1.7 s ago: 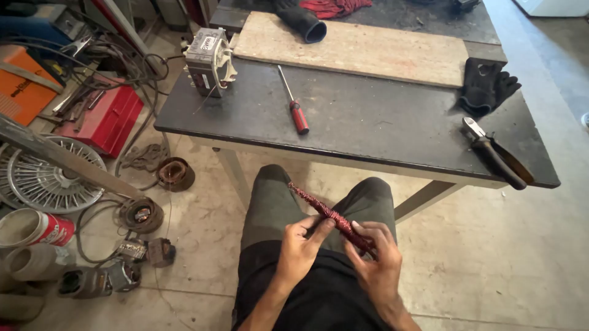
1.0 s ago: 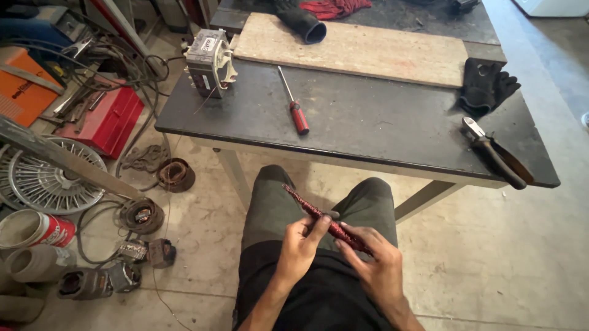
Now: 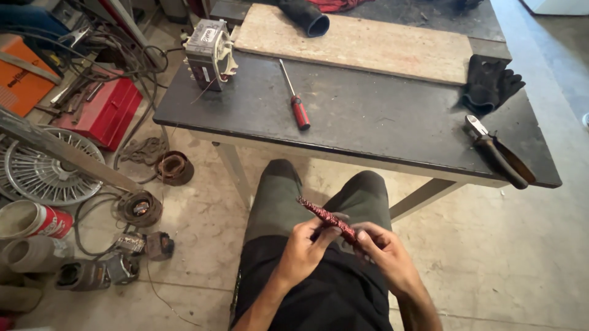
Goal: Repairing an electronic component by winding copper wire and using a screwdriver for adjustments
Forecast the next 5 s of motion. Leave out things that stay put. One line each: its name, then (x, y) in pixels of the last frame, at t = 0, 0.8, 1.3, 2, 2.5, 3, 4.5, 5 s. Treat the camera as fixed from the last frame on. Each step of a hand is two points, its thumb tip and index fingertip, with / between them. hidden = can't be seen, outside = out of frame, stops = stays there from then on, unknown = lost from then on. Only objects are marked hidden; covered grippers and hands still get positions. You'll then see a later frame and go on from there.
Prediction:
bundle of wound copper wire: (338, 224) (332, 221) (335, 226) (336, 224) (330, 221) (335, 233) (336, 261) (350, 247)
left hand: (339, 227)/(346, 221) (335, 221)/(342, 215) (345, 235)/(349, 232) (339, 233)/(343, 223) (335, 226)/(339, 217) (334, 238)/(342, 230) (331, 229)/(335, 239) (329, 226)/(332, 229)
right hand: (358, 234)/(347, 232) (349, 237)/(347, 228) (354, 239)/(341, 240) (351, 246)/(352, 232) (343, 245)/(350, 226) (353, 249)/(345, 239) (355, 263)/(345, 270) (360, 243)/(343, 267)

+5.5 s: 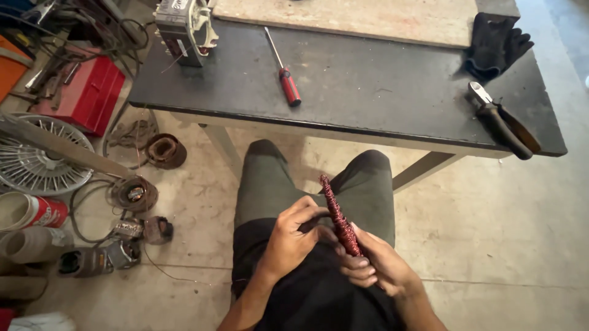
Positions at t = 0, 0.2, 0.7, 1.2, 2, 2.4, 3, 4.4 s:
bundle of wound copper wire: (343, 229) (342, 230) (348, 229) (348, 228) (337, 236) (341, 219) (342, 222) (334, 220)
left hand: (331, 223)/(333, 212) (333, 224)/(334, 218) (344, 233)/(340, 224) (342, 231)/(338, 223) (343, 249)/(344, 228) (346, 229)/(344, 216) (345, 231)/(344, 215) (333, 226)/(339, 213)
right hand: (353, 226)/(342, 252) (349, 230)/(348, 257) (348, 230)/(345, 256) (359, 229)/(345, 256) (352, 243)/(346, 259) (348, 235)/(353, 215) (358, 242)/(350, 223) (358, 227)/(344, 223)

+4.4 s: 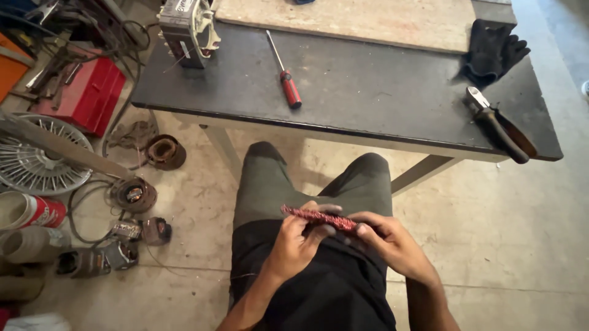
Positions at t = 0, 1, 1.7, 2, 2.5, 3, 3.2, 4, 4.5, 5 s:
bundle of wound copper wire: (333, 221) (330, 211) (334, 220) (331, 208) (327, 210) (332, 218) (333, 212) (330, 206) (332, 208) (333, 212)
left hand: (332, 226)/(338, 213) (331, 215)/(340, 203) (336, 222)/(346, 213) (332, 213)/(338, 207) (330, 215)/(339, 211) (335, 224)/(347, 210) (335, 219)/(342, 213) (328, 208)/(334, 202) (330, 212)/(335, 204) (330, 212)/(339, 204)
right hand: (356, 228)/(343, 224) (346, 227)/(338, 219) (354, 219)/(345, 244) (342, 226)/(352, 211) (346, 225)/(342, 216) (357, 224)/(341, 227) (354, 225)/(349, 214) (343, 224)/(356, 209) (351, 221)/(344, 213) (351, 222)/(343, 240)

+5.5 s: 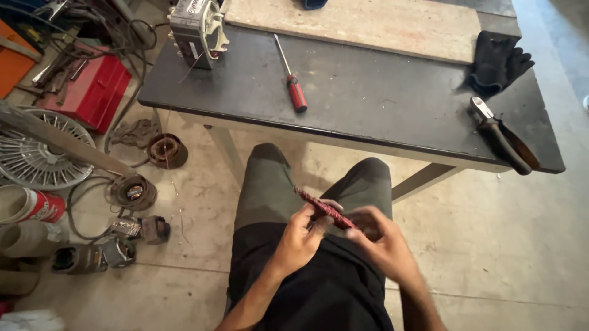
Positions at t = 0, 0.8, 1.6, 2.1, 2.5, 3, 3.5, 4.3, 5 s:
bundle of wound copper wire: (333, 214) (335, 210) (335, 208) (331, 213) (306, 212) (304, 210) (307, 208) (302, 207) (303, 204)
left hand: (332, 214)/(339, 210) (334, 213)/(344, 207) (332, 211)/(336, 208) (332, 211)/(336, 205) (299, 202)/(309, 210) (289, 198)/(306, 204) (294, 197)/(303, 198) (293, 198)/(300, 203) (295, 195)/(300, 205)
right hand: (345, 232)/(347, 217) (352, 224)/(341, 224) (344, 225)/(354, 214) (334, 229)/(339, 214) (350, 226)/(343, 250) (362, 228)/(355, 253) (362, 221)/(378, 247) (338, 223)/(346, 234) (336, 217)/(332, 212)

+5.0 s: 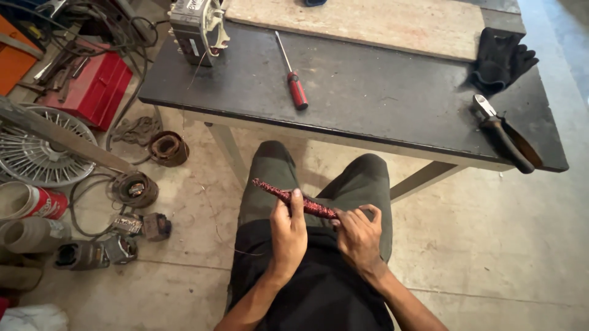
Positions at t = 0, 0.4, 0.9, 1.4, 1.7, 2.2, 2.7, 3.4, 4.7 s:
bundle of wound copper wire: (305, 203) (308, 207) (333, 225) (334, 212) (333, 217) (336, 210) stops
left hand: (297, 194)/(301, 204) (301, 197)/(308, 199) (330, 226)/(342, 222) (335, 216)/(340, 203) (335, 221)/(345, 213) (337, 216)/(339, 204) (337, 215)/(342, 210) (335, 214)/(340, 204) (332, 214)/(339, 208)
right hand: (338, 216)/(333, 211) (338, 219)/(326, 228) (373, 221)/(333, 228) (348, 227)/(347, 210) (353, 233)/(345, 217) (345, 226)/(350, 211) (349, 218)/(337, 216) (352, 218)/(338, 224) (353, 222)/(342, 222)

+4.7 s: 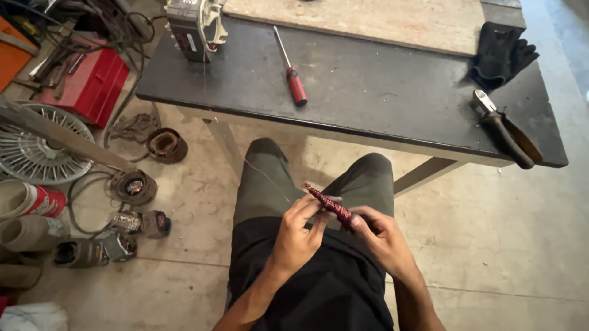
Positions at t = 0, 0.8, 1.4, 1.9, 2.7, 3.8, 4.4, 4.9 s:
bundle of wound copper wire: (335, 208) (312, 222) (309, 228) (314, 224) (338, 215) (334, 218) stops
left hand: (332, 210)/(339, 204) (278, 214)/(286, 205) (267, 226)/(275, 215) (299, 230)/(302, 218) (304, 210)/(291, 187) (336, 219)/(338, 216) (333, 220)/(341, 212) (334, 217)/(336, 203)
right hand: (352, 218)/(342, 218) (381, 251)/(378, 233) (403, 249)/(375, 242) (417, 220)/(402, 210) (355, 216)/(323, 207) (343, 233)/(327, 223) (338, 235)/(346, 223) (341, 232)/(341, 218)

